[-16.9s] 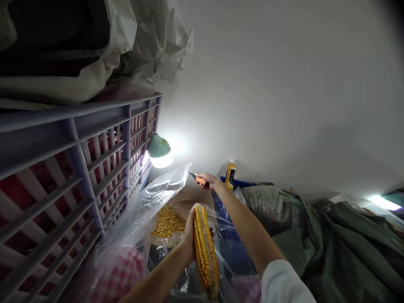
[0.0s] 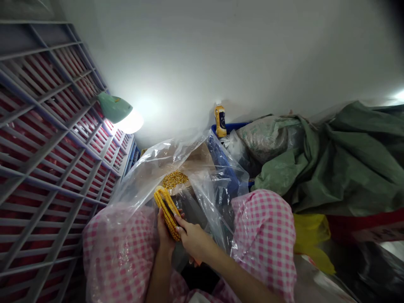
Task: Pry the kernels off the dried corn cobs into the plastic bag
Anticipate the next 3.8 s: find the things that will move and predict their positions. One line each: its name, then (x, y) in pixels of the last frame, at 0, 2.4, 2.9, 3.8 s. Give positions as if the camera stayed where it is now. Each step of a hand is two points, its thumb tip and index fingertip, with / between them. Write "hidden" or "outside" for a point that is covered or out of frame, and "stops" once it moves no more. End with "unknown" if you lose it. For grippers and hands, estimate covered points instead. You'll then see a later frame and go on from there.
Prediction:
dried yellow corn cob: (169, 213) (173, 220) stops
orange and black screwdriver: (179, 228) (192, 254) (188, 250) (184, 230)
right hand: (179, 229)/(174, 216) (199, 276)/(192, 255) (196, 273)/(189, 252) (191, 251)/(186, 232)

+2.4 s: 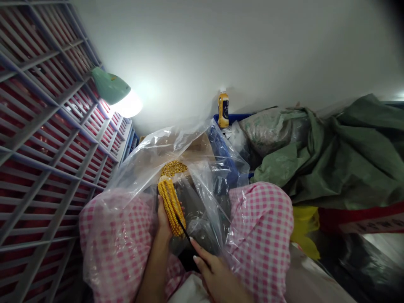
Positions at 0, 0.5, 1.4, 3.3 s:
orange and black screwdriver: (189, 238) (185, 235) (182, 216) hidden
right hand: (195, 258)/(189, 239) (192, 255)/(186, 237) (188, 235)/(183, 219) unknown

